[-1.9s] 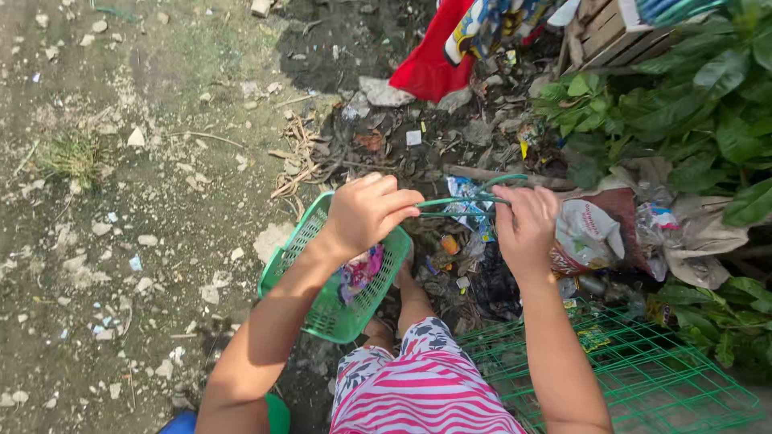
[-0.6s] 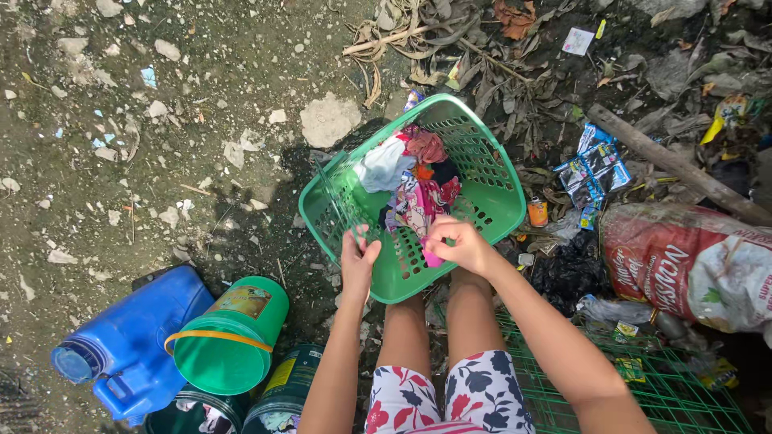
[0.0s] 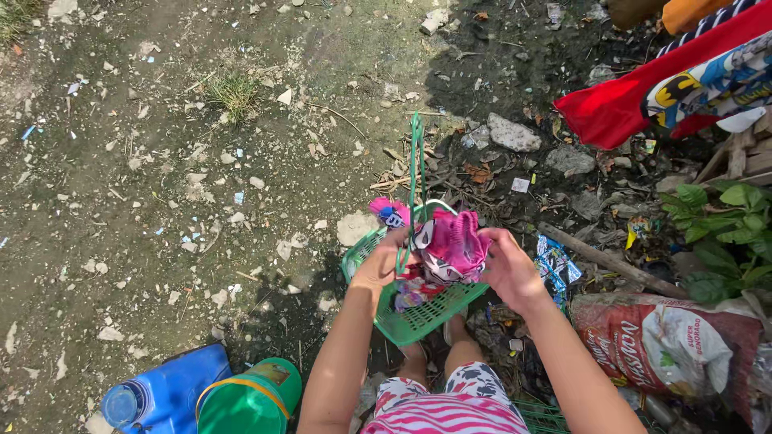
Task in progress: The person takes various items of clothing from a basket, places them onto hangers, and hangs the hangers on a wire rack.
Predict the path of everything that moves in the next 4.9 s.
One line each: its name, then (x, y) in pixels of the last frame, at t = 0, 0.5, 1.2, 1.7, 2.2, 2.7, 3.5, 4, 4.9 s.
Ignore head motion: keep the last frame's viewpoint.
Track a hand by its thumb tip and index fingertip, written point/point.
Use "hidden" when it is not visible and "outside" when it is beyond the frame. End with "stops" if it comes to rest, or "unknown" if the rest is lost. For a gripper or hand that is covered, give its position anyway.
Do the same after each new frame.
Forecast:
green plastic hanger: (416, 193) (332, 183) (541, 238) (525, 229) (613, 262) (605, 285) (604, 262) (616, 230) outside
pink printed shorts: (449, 245) (482, 283) (547, 312) (564, 297) (638, 299) (575, 341) (568, 296) (585, 268) outside
left hand: (413, 251)/(427, 225) (376, 238)/(371, 212) (501, 290)/(505, 264) (487, 265)/(488, 254) (552, 269)/(557, 261) (583, 280)/(591, 269) (537, 255)/(554, 219) (537, 204)/(533, 196) outside
right hand: (492, 237)/(479, 238) (518, 223)/(515, 211) (560, 200)/(571, 207) (660, 197)/(650, 215) (749, 231)/(720, 233) (716, 318)/(745, 318) (667, 294)/(680, 277) (770, 307)/outside (766, 189)/(754, 181)

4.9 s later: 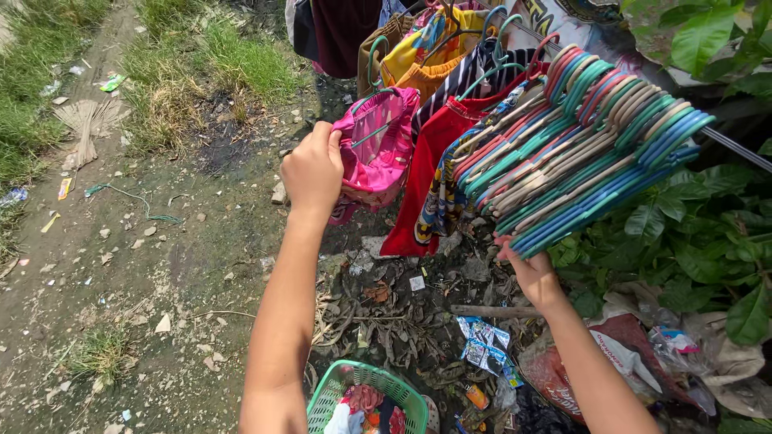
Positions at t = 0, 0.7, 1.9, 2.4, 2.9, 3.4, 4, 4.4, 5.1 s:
green plastic hanger: (374, 111) (486, 66) hidden hidden hidden hidden hidden hidden hidden
pink printed shorts: (374, 147) (446, 85) (379, 196) stops
green plastic hanger: hidden hidden (445, 333) (337, 430) outside outside (303, 391) outside (221, 413)
red cartoon-print shorts: (397, 421) (397, 421) (397, 421) (397, 421) (397, 421) (397, 411) outside outside outside
left hand: (337, 132)/(329, 134) (441, 81)/(429, 80) (380, 352)/(374, 338) outside outside outside (321, 430)/(326, 414) outside/(274, 423) outside
right hand: (509, 246)/(502, 242) (507, 252)/(506, 245) (428, 379)/(435, 323) (391, 428)/(394, 421) outside (402, 429)/(409, 427) outside (360, 418)/(359, 404) (350, 392)/(332, 367)

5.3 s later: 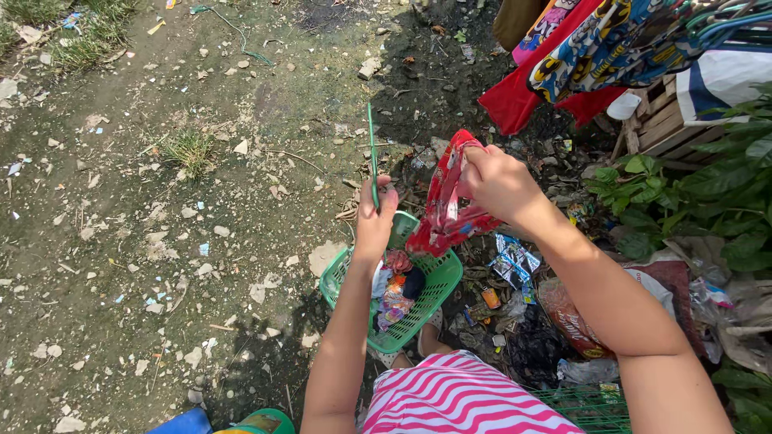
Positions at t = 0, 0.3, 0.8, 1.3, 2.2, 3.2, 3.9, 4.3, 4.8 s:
green plastic hanger: (374, 163) (422, 151) (520, 215) (504, 174) (422, 153) (452, 168) (478, 156) (473, 150) (508, 150)
red cartoon-print shorts: (452, 203) (495, 191) (545, 209) (546, 210) (490, 194) (449, 171) (470, 182) (471, 176) (511, 181)
left hand: (399, 199)/(390, 184) (402, 206)/(429, 190) (485, 227)/(490, 235) (487, 181)/(482, 185) (399, 168)/(411, 175) (435, 178)/(418, 148) (398, 171)/(409, 164) (411, 168)/(414, 160) (442, 159)/(439, 147)
right hand: (468, 162)/(469, 159) (505, 160)/(498, 143) (611, 154)/(610, 143) (620, 207)/(624, 199) (574, 152)/(562, 150) (501, 176)/(480, 157) (558, 127)/(557, 112) (534, 153)/(534, 137) (580, 140)/(586, 129)

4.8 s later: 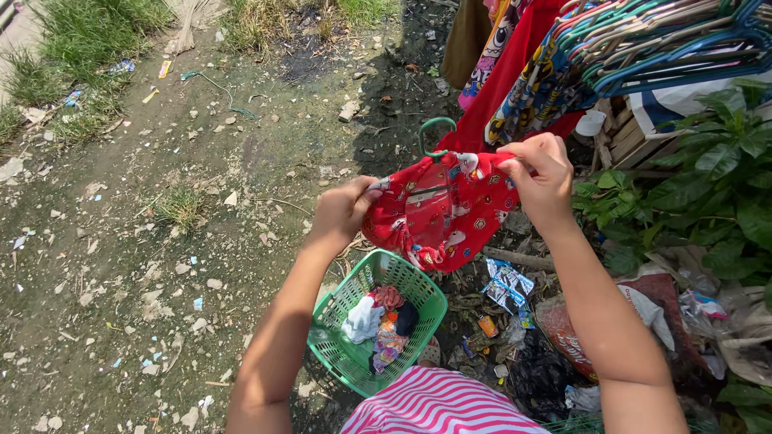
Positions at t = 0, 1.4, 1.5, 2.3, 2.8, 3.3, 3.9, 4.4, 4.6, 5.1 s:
green plastic hanger: (437, 178) (464, 21) outside outside hidden hidden hidden hidden hidden hidden
red cartoon-print shorts: (440, 207) (473, 38) (497, 21) (511, 65) stops
navy blue shorts: (405, 318) (405, 318) (405, 318) (405, 318) (405, 318) (405, 318) (410, 307) (398, 273) (390, 241) (408, 263)
left hand: (380, 193)/(380, 182) (401, 50)/(397, 51) (429, 25)/(425, 29) (525, 32)/(520, 25) (382, 267)/(381, 265) (381, 334)/(374, 327) (413, 328)/(412, 329) (389, 289)/(393, 304) (381, 269)/(383, 262) (377, 217)/(380, 209)
right hand: (501, 163)/(506, 153) (592, 150)/(610, 140) (563, 156)/(575, 145) (535, 172)/(545, 156) (427, 260)/(424, 250) (432, 282)/(426, 275) (427, 294)/(425, 283) (413, 271)/(402, 271) (396, 269)/(389, 255) (442, 247)/(453, 238)

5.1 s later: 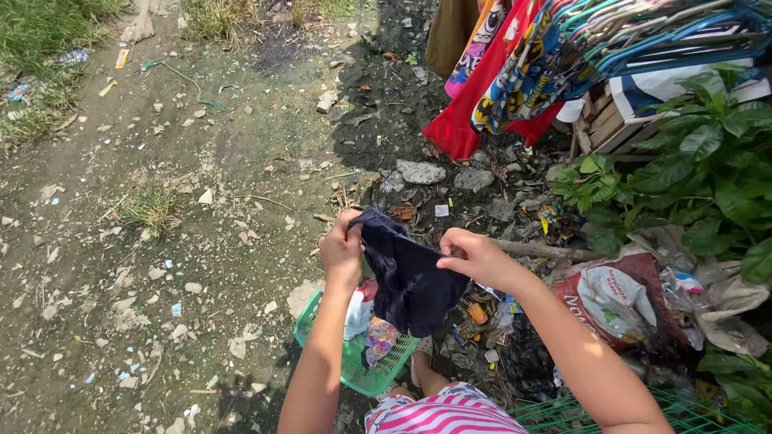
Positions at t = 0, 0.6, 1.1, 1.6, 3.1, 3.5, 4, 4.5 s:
navy blue shorts: (407, 275) (381, 254) (399, 251) (391, 244) (373, 226) (377, 241) (351, 257) (377, 236)
blue plastic hanger: (627, 54) (627, 54) (684, 53) (442, 204) (341, 219) (362, 197) (378, 199) (419, 152)
left hand: (367, 223)/(369, 213) (388, 204)/(382, 200) (396, 211)/(380, 212) (403, 179)/(382, 176) (337, 242)/(326, 236) (286, 242)/(269, 210) (311, 241)/(311, 233) (309, 270)/(277, 235)
right hand: (442, 254)/(454, 244) (709, 47)/(748, 25) (745, 51)/(749, 55) (461, 198)/(453, 196) (405, 230)/(398, 198) (432, 197)/(428, 187) (424, 235)/(409, 194) (441, 174)/(438, 169)

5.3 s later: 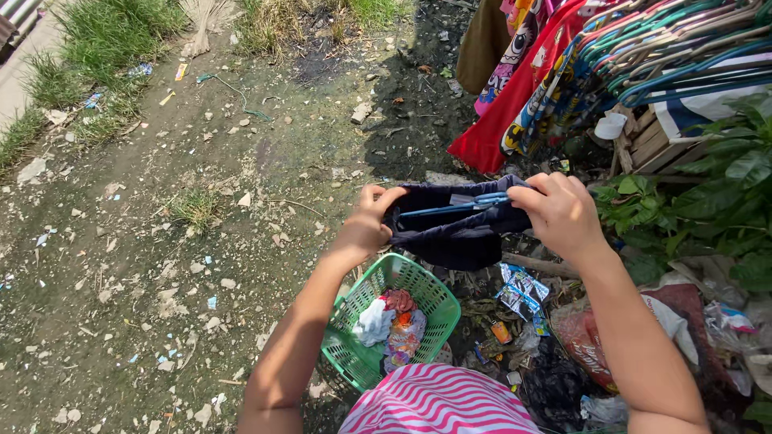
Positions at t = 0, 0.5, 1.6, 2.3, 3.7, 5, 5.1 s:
navy blue shorts: (456, 223) (456, 249) (462, 238) (472, 198) outside hidden hidden
blue plastic hanger: (464, 205) (489, 211) (459, 210) (482, 160) outside hidden hidden
left hand: (383, 231)/(404, 191) (419, 245)/(426, 209) (401, 235)/(398, 220) (426, 198)/(418, 189) (701, 158)/(705, 119) (406, 324)/(406, 313) (406, 313)/(406, 309)
right hand: (516, 203)/(511, 195) (518, 211)/(511, 196) (528, 189)/(526, 178) (456, 235)/(472, 230) (661, 256)/(694, 245) (431, 289)/(426, 278) (432, 290)/(428, 279)

